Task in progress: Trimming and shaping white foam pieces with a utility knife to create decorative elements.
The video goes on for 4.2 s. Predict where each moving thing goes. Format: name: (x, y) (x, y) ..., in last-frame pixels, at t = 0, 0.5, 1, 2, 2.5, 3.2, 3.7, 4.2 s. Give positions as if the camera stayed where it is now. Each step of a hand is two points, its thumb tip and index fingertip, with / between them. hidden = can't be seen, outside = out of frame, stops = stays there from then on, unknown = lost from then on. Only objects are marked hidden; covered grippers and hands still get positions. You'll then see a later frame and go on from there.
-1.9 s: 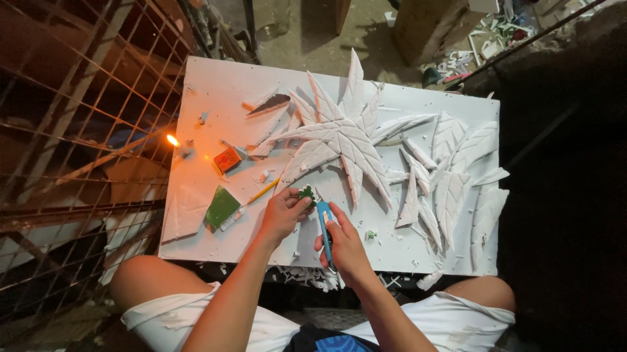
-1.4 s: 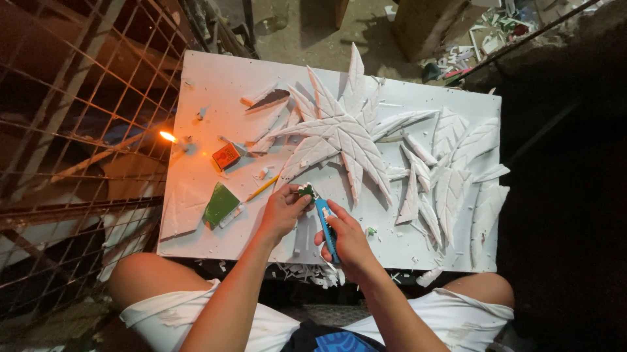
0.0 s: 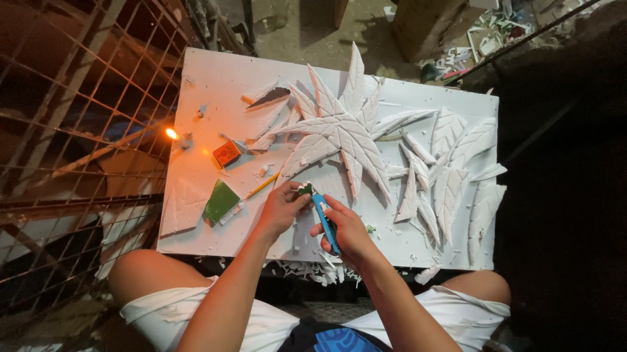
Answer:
right hand: (330, 209)/(327, 195) (329, 224)/(326, 197) (323, 223)/(320, 198) (332, 219)/(330, 198) (331, 218)/(329, 198) (328, 215)/(327, 197) (333, 223)/(332, 202) (331, 222)/(328, 202)

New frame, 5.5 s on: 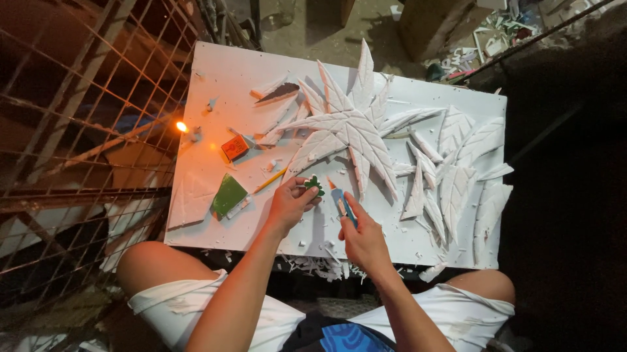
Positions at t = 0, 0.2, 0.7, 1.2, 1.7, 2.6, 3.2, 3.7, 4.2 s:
right hand: (345, 221)/(344, 197) (341, 221)/(338, 199) (340, 218)/(335, 197) (345, 214)/(352, 182) (351, 224)/(348, 197) (348, 228)/(346, 202) stops

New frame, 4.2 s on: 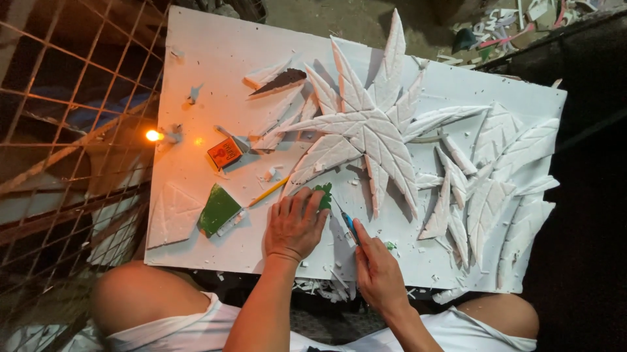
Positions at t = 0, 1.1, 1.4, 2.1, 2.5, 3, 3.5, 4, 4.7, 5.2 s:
blue utility knife: (350, 227) (351, 226) (351, 226) (347, 224) (355, 231) (348, 225) (349, 222) (365, 215) (342, 193) (350, 240)
right hand: (358, 252)/(352, 221) (359, 252)/(354, 220) (360, 252)/(353, 221) (355, 251)/(350, 219) (360, 258)/(359, 225) (354, 253)/(351, 219) (360, 249)/(353, 217) (350, 223)/(352, 213) (334, 211)/(340, 198) (354, 254)/(350, 221)

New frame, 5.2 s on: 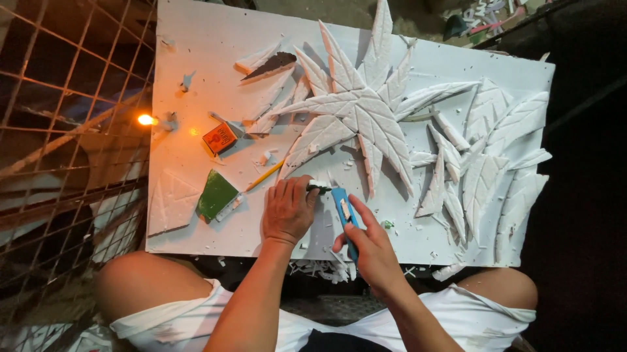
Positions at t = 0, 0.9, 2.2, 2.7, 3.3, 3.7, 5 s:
blue utility knife: (346, 216) (340, 223) (337, 201) (334, 206) (335, 202) (338, 197) (357, 180)
right hand: (349, 229)/(345, 198) (345, 233)/(337, 201) (351, 242)/(340, 206) (344, 243)/(335, 211) (344, 238)/(336, 203) (350, 229)/(344, 198) (332, 199)/(346, 200)

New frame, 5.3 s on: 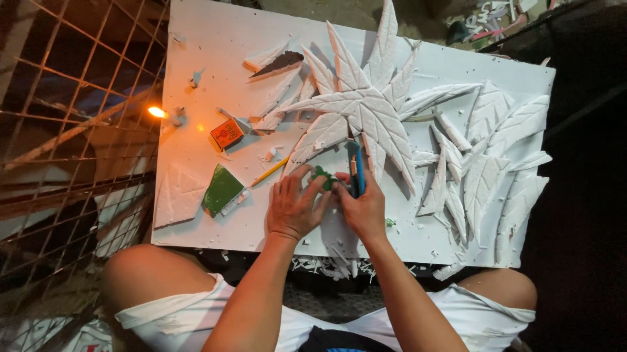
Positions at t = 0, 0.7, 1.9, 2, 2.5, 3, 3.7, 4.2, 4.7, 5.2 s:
blue utility knife: (358, 171) (355, 213) (344, 220) (346, 229) (349, 219) (343, 228) (360, 210) (360, 220) stops
left hand: (329, 190)/(322, 177) (323, 190)/(332, 174) (325, 189)/(325, 177) (325, 189)/(324, 176) (325, 189)/(324, 175) (325, 190)/(323, 176) (321, 189)/(325, 178) (318, 188)/(322, 181) (319, 187)/(318, 187) (320, 187)/(317, 189)
right hand: (334, 186)/(345, 184) (356, 232)/(358, 202) (343, 240)/(350, 207) (344, 248)/(351, 217) (346, 237)/(351, 206) (341, 246)/(346, 213) (367, 226)/(363, 199) (368, 228)/(364, 202) (364, 224)/(359, 199) (365, 220)/(357, 199)

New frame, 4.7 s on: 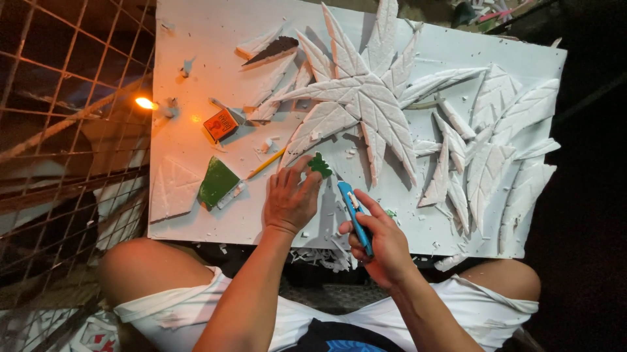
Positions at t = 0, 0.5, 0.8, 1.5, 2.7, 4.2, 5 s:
blue utility knife: (355, 213) (357, 213) (357, 211) (348, 214) (351, 219) (351, 211) (347, 226)
right hand: (363, 216)/(358, 190) (364, 212)/(356, 190) (361, 205)/(353, 188) (351, 211)/(350, 190) (349, 228)/(356, 197) (359, 212)/(353, 186) (352, 228)/(342, 200)

